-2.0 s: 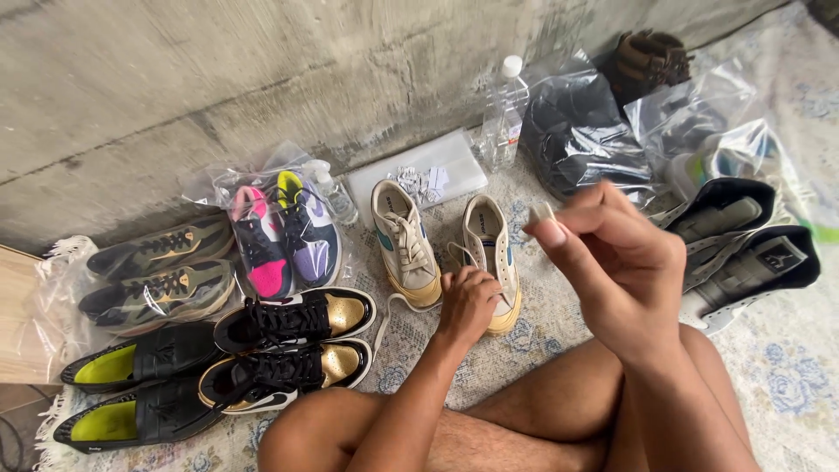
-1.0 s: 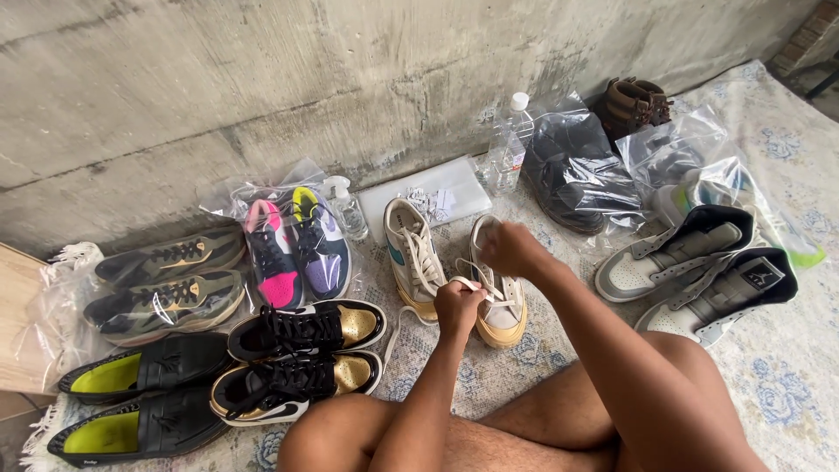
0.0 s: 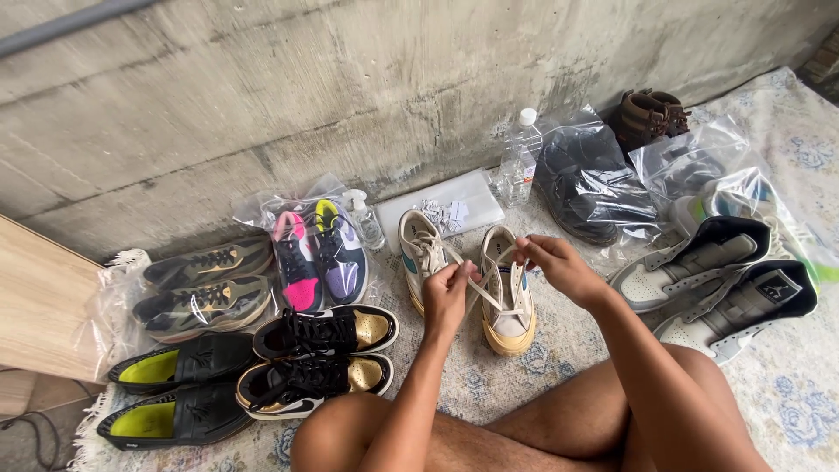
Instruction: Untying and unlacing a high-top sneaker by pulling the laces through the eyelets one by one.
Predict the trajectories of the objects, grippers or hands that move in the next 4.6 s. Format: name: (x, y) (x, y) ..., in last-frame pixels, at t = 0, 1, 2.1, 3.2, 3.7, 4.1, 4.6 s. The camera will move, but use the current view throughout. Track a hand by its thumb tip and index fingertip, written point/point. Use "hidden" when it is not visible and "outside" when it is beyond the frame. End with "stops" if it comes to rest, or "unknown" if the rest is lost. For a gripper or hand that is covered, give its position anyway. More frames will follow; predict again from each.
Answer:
white shoelace: (489, 299) (510, 224) (572, 180) (547, 191) (535, 215) (504, 246) (494, 249)
left hand: (466, 267)/(476, 273) (509, 69)/(513, 76) outside (535, 330)/(534, 329) (536, 334)/(535, 351) (511, 233)/(509, 250) (495, 228)/(472, 233)
right hand: (517, 239)/(513, 263) (577, 74)/(557, 106) outside/(579, 12) (595, 21)/(591, 27) (541, 113)/(534, 128) (536, 179)/(527, 185) (545, 270)/(561, 250)

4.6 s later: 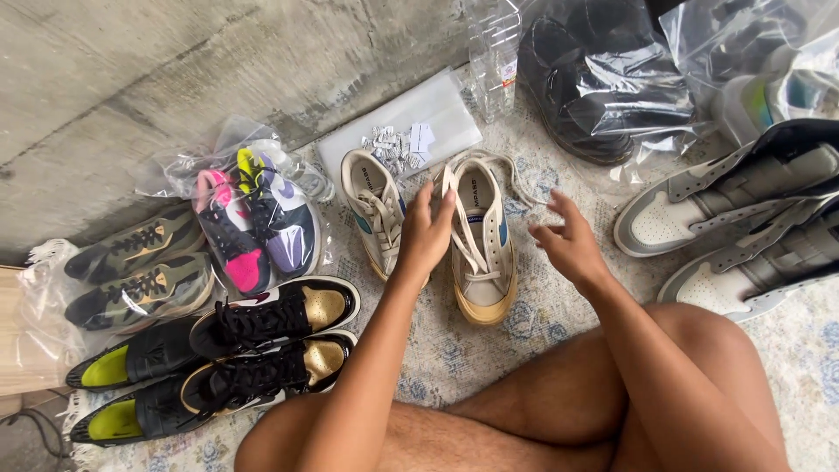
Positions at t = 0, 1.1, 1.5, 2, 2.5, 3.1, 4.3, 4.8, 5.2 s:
white shoelace: (459, 210) (459, 216) (453, 215) (455, 242) (421, 243) (380, 249) (461, 218) (471, 226) (463, 229)
left hand: (454, 186)/(432, 185) (485, 257)/(481, 257) (482, 243)/(485, 254) (453, 232)/(460, 233) (382, 219)/(397, 219) (278, 216)/(294, 215) (494, 279)/(492, 272) (483, 272)/(485, 272) (480, 246)/(483, 252)
right hand: (531, 227)/(555, 193) (482, 266)/(478, 265) (474, 268)/(468, 269) (484, 285)/(474, 284) (489, 286)/(481, 287) (493, 288)/(478, 287) (481, 240)/(478, 235) (492, 284)/(495, 282) (476, 258)/(477, 263)

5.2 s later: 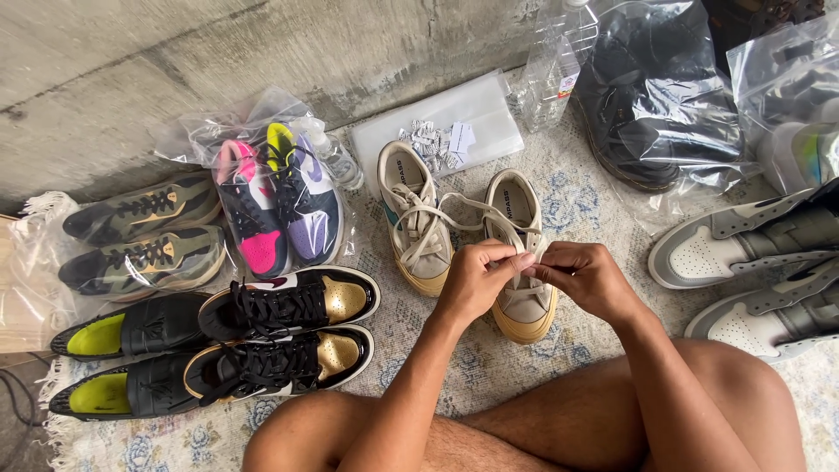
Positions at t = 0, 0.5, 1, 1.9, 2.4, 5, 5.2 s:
white shoelace: (513, 236) (547, 249) (595, 309) outside hidden (507, 196) (511, 206)
left hand: (532, 256)/(532, 263) (535, 238)/(537, 238) (622, 215)/(597, 203) unknown
right hand: (522, 268)/(522, 272) (574, 227)/(572, 240) (640, 239)/(650, 240) unknown

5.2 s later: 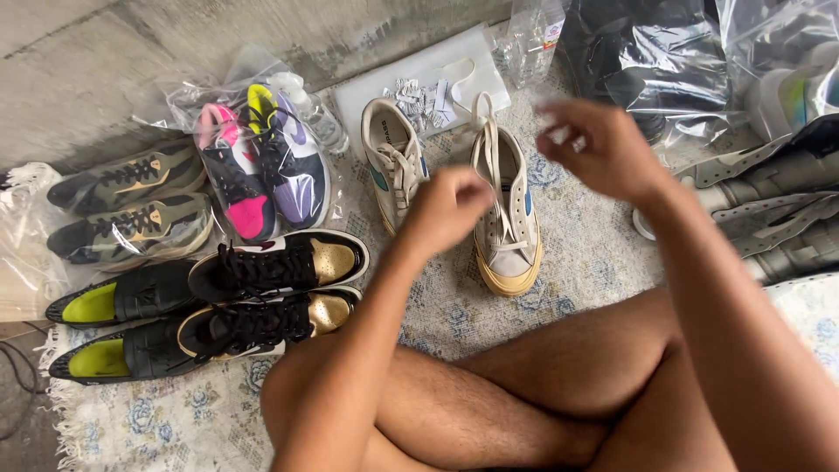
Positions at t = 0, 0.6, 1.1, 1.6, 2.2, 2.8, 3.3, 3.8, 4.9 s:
white shoelace: (493, 160) (493, 178) (491, 180) (491, 182) (490, 179) (498, 179) (497, 180) (495, 179) (499, 185)
left hand: (494, 197)/(493, 193) (499, 256)/(488, 239) (488, 256)/(481, 245) (486, 259)/(481, 249) (519, 255)/(509, 250) (513, 261)/(510, 260) (481, 263)/(479, 241) (493, 256)/(479, 246) (475, 248)/(472, 244)
right hand: (547, 151)/(536, 132) (518, 255)/(516, 235) (502, 258)/(505, 254) (502, 257)/(503, 260) (521, 271)/(534, 242) (524, 263)/(535, 248) (522, 264)/(529, 237) (494, 254)/(504, 252) (542, 209)/(552, 235)

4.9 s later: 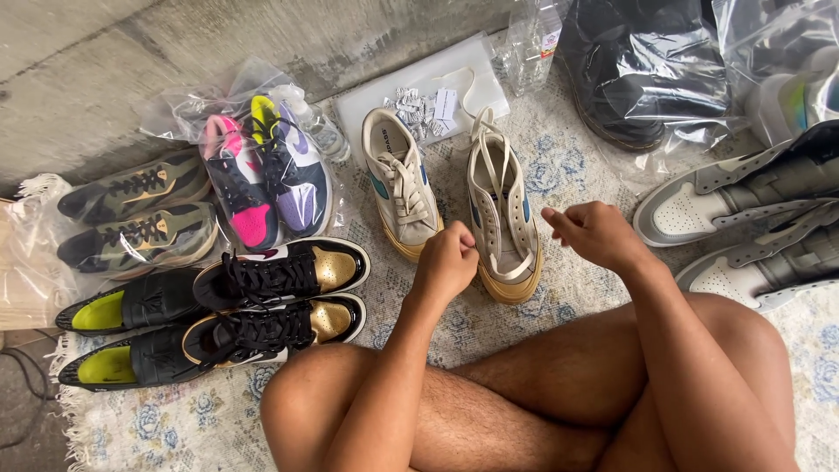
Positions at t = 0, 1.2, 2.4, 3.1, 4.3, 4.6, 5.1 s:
left hand: (475, 254)/(472, 250) (456, 269)/(449, 272) (521, 254)/(518, 251) (523, 254)/(518, 251) (461, 263)/(456, 269) (501, 258)/(475, 233) (473, 259)/(471, 180)
right hand: (542, 216)/(552, 241) (544, 253)/(550, 264) (554, 255)/(559, 263) (555, 254)/(560, 260) (552, 254)/(560, 257) (518, 256)/(535, 197) (549, 254)/(522, 188)

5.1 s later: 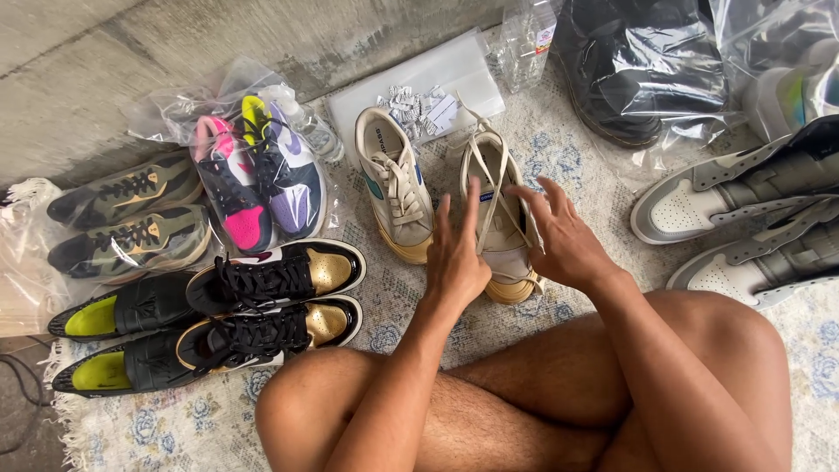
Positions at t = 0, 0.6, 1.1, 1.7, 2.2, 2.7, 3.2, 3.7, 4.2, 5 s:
cream sneaker with yellow toe: (501, 218) (499, 219) (495, 219) (497, 201) (498, 206) (504, 205) (496, 193) (483, 207) (484, 208) (493, 215)
white shoelace: (496, 197) (496, 197) (496, 197) (503, 183) (503, 187) (513, 182) (504, 181) (482, 195) (482, 195) (495, 196)
left hand: (468, 262)/(465, 183) (470, 245)/(467, 195) (459, 233)/(448, 201) (428, 209)/(442, 209) (428, 208)/(443, 213) (444, 210)/(451, 225) (438, 201)/(438, 206) (442, 213)/(439, 210) (431, 205)/(439, 219) (441, 222)/(446, 215)
right hand: (544, 256)/(516, 190) (536, 236)/(521, 190) (516, 217)/(517, 200) (528, 238)/(529, 192) (540, 243)/(537, 224) (545, 242)/(530, 210) (520, 234)/(542, 169) (509, 241)/(537, 166) (507, 240)/(536, 170) (527, 226)/(540, 168)

